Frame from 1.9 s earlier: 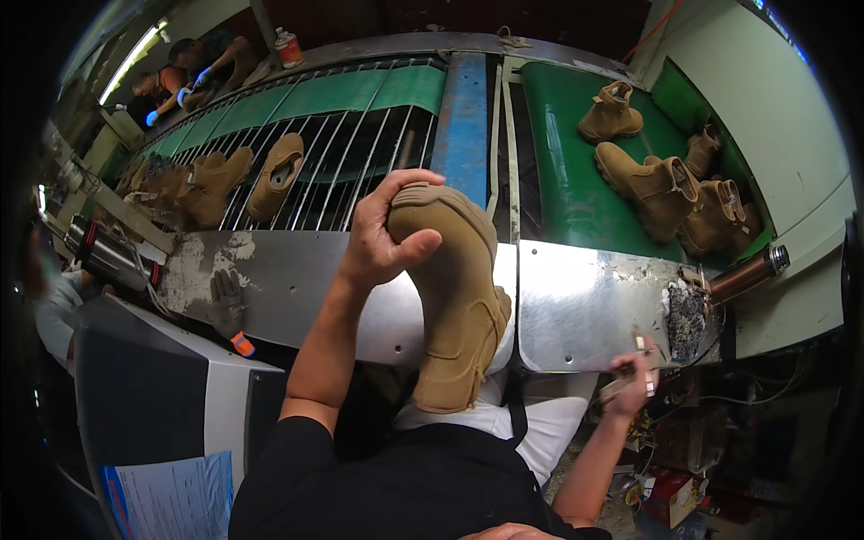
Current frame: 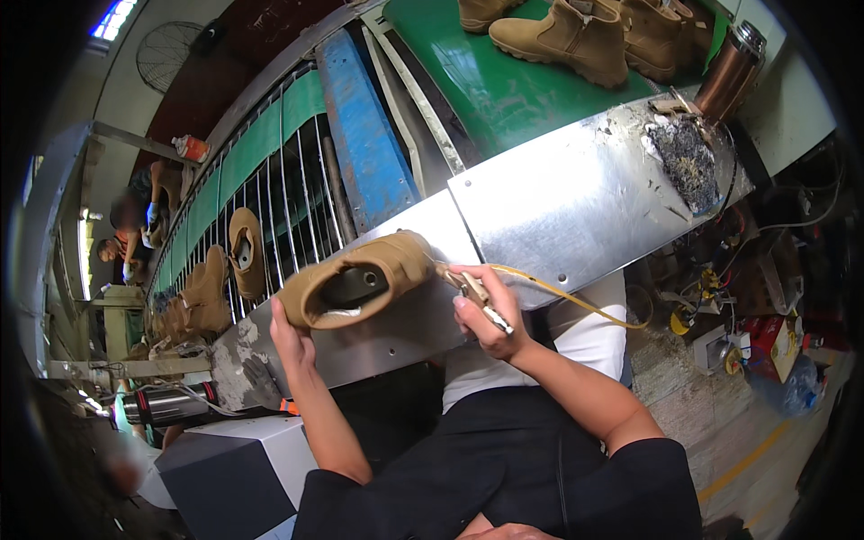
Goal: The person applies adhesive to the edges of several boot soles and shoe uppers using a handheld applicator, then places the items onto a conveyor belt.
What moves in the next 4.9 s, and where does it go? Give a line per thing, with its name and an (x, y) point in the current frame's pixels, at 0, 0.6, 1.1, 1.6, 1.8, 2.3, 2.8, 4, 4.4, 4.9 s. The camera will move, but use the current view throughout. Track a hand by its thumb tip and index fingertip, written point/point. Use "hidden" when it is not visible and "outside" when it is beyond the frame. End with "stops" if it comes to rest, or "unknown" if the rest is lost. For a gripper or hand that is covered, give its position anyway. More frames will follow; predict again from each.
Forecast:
metal adhesive applicator with hose: (477, 296) (464, 310) (514, 338) (558, 334) (559, 334) (562, 327) (684, 196) (696, 198) (688, 191) (689, 193)
tan suede boot: (358, 281) (376, 299) (393, 282) (402, 297) (406, 300) (406, 307) (415, 308) (529, 45) stops
tan suede boot: (247, 252) (247, 252) (247, 252) (247, 252) (247, 252) (247, 252) (247, 252) (261, 237) (258, 232) (345, 302)
left hand: (270, 297)/(287, 286) (361, 377)/(392, 370) (408, 354)/(458, 351) (463, 326)/(521, 339) (478, 308)/(534, 321) (495, 321)/(526, 296) (340, 314)/(350, 296) (256, 224)/(249, 229) (252, 230)/(251, 228) (361, 352)/(348, 324)
right hand: (463, 302)/(455, 273) (449, 317)/(446, 283) (499, 345)/(490, 315) (539, 348)/(535, 320) (542, 345)/(538, 310) (553, 339)/(549, 301) (676, 183)/(678, 165) (686, 191)/(693, 173) (678, 184)/(686, 165) (679, 187)/(687, 168)

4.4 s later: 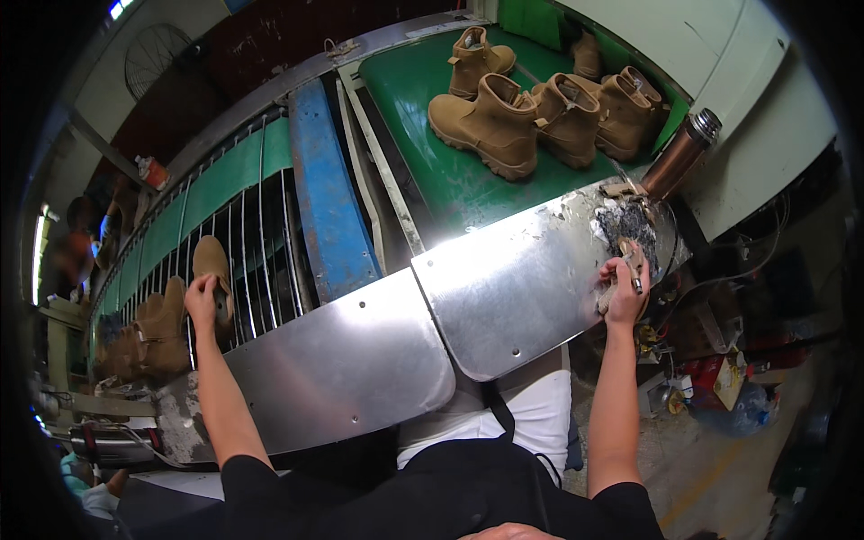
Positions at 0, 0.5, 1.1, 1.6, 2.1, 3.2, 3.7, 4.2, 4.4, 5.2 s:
metal adhesive applicator with hose: (630, 267) (631, 269) (632, 271) (559, 347) (439, 333) (471, 377) (436, 375) (446, 392) (470, 404) (508, 416)
tan suede boot: (212, 281) (304, 368) (287, 387) (385, 366) (376, 343) (337, 342) (333, 366) (356, 355) (364, 353) (373, 371)
left hand: (211, 281)/(209, 278) (328, 420)/(315, 394) (267, 394)/(228, 364) (355, 371)/(304, 281) (335, 313)/(305, 241) (244, 309)/(257, 297) (296, 430)/(316, 426) (361, 428)/(402, 425) (379, 420)/(426, 418) (442, 368)/(497, 375)
right hand: (622, 262)/(630, 244) (623, 265)/(631, 247) (622, 263)/(630, 246) (555, 355)/(550, 314) (427, 355)/(407, 303) (460, 386)/(452, 359) (423, 382)/(422, 350) (430, 401)/(425, 370) (455, 414)/(446, 386) (494, 422)/(496, 389)

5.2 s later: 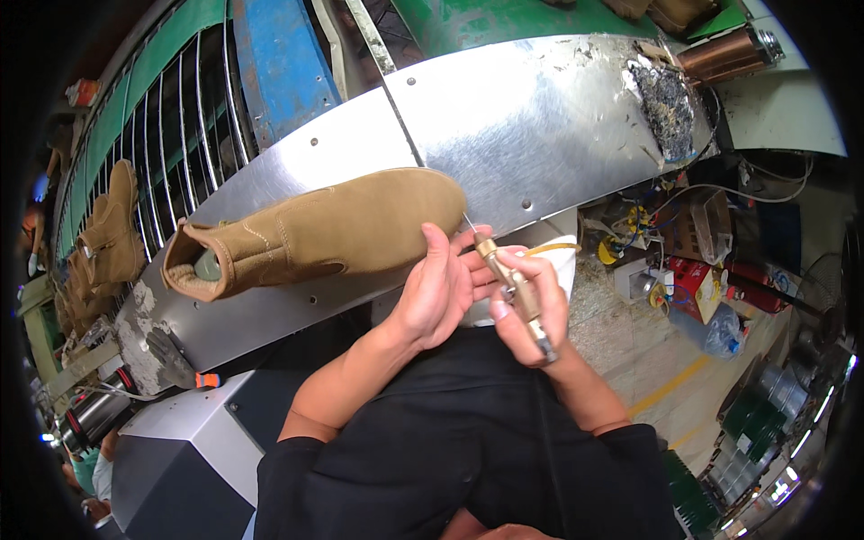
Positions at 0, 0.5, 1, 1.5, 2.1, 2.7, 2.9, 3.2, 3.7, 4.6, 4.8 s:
metal adhesive applicator with hose: (516, 293) (626, 199) (644, 139) (641, 142) (650, 147) (645, 136) stops
tan suede boot: (324, 232) (312, 242) (338, 220) outside outside stops
tan suede boot: (113, 229) (113, 229) (113, 229) (113, 229) (113, 229) (127, 214) (138, 194) (209, 201) (240, 239) (240, 252) (238, 255)
left hand: (421, 221)/(495, 232) (295, 482)/(322, 426) (205, 228)/(212, 216) outside (136, 108)/(110, 110) (110, 215)/(102, 231) (144, 223)/(136, 236) (219, 285)/(206, 291) (304, 325)/(278, 310) (291, 162)/(249, 137) (291, 161)/(249, 138)
right hand: (495, 300)/(500, 253) (621, 202)/(618, 163) (641, 131)/(638, 109) (637, 135)/(640, 117) (645, 134)/(647, 119) (641, 127)/(647, 109) (636, 128)/(644, 107) stops

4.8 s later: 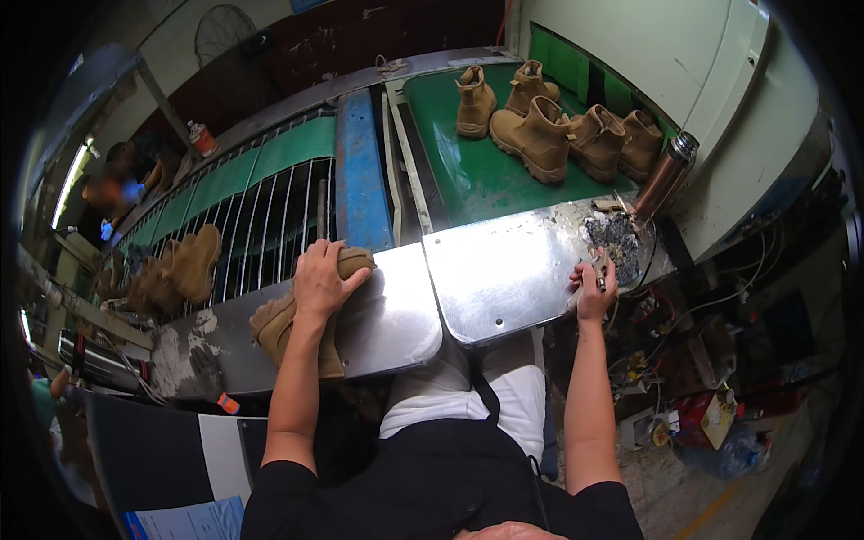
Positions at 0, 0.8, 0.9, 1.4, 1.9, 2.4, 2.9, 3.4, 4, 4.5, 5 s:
metal adhesive applicator with hose: (598, 270) (597, 264) (597, 263) (596, 274) (602, 290) (486, 314) (449, 302) (451, 346) (424, 333) (422, 346) (473, 356)
tan suede boot: (308, 317) (305, 315) (305, 315) (308, 323) (360, 315) (377, 291) (362, 275) (349, 293) (326, 323) (346, 323) (370, 307)
left hand: (362, 271)/(342, 248) (365, 268)/(346, 244) (366, 269)/(346, 244) (366, 293)/(355, 260) (318, 294)/(291, 236) (379, 263)/(368, 199) (336, 226)/(340, 184) (283, 232)/(295, 206) (261, 360)/(272, 362) (318, 388)/(341, 393) (381, 365)/(425, 380)
right hand: (588, 267)/(597, 249) (587, 262)/(596, 244) (587, 263)/(596, 245) (587, 268)/(598, 251) (589, 279)/(599, 266) (472, 324)/(468, 280) (437, 314)/(434, 281) (442, 353)/(435, 327) (410, 334)/(410, 310) (411, 351)/(411, 324) (458, 361)/(451, 342)

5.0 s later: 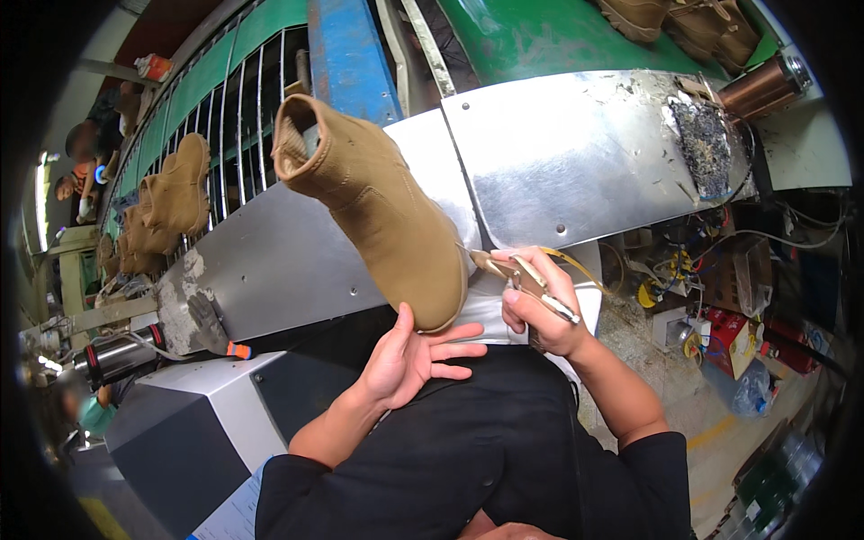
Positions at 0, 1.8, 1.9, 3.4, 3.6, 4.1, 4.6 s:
metal adhesive applicator with hose: (528, 283) (669, 164) (670, 164) (674, 166) (674, 162) (670, 156) (669, 156)
tan suede boot: (374, 213) (440, 143) (458, 111) outside stops
tan suede boot: (178, 188) (178, 188) (178, 188) (235, 151) (235, 149) (220, 158) (221, 155)
left hand: (400, 299)/(460, 304) (359, 66)/(365, 57) (410, 21)/(413, 13) (210, 162)/(198, 154) (254, 141)/(239, 124) (242, 145)/(239, 134) (221, 159)/(218, 155)
right hand: (508, 293)/(495, 261) (662, 153)/(666, 130) (666, 156)/(669, 133) (666, 153)/(671, 132) (665, 154)/(670, 133) (662, 151)/(666, 130) (661, 149)/(665, 126)

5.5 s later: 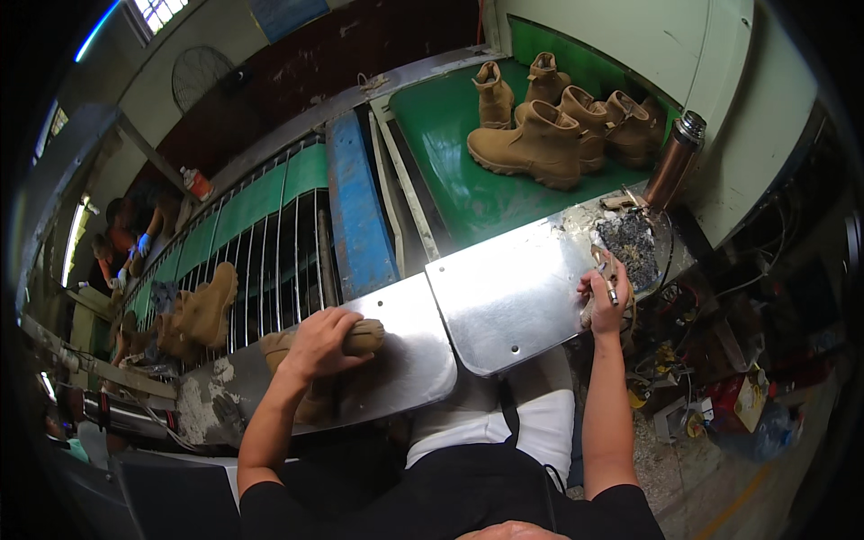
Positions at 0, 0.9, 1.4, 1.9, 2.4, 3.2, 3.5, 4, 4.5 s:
metal adhesive applicator with hose: (605, 275) (505, 357) (423, 309) (446, 373) (446, 370) (416, 367) (427, 385) (476, 396) (482, 391)
tan suede boot: (321, 358) (361, 342) (350, 322) (353, 322) (333, 355) (336, 375) (349, 363) (356, 362) (356, 363)
left hand: (362, 358)/(356, 321) (338, 314)/(323, 256) (328, 280)/(325, 234) (296, 262)/(308, 229) (251, 312)/(264, 300) (319, 434)/(344, 433) (345, 424)/(384, 425) (390, 405)/(441, 412) (423, 371)/(474, 376)
right hand: (596, 274)/(601, 252) (493, 369)/(490, 332) (411, 330)/(400, 286) (435, 380)/(429, 349) (435, 375)/(427, 349) (403, 371)/(401, 343) (413, 391)/(406, 365) (463, 405)/(454, 386) (467, 401)/(466, 369)

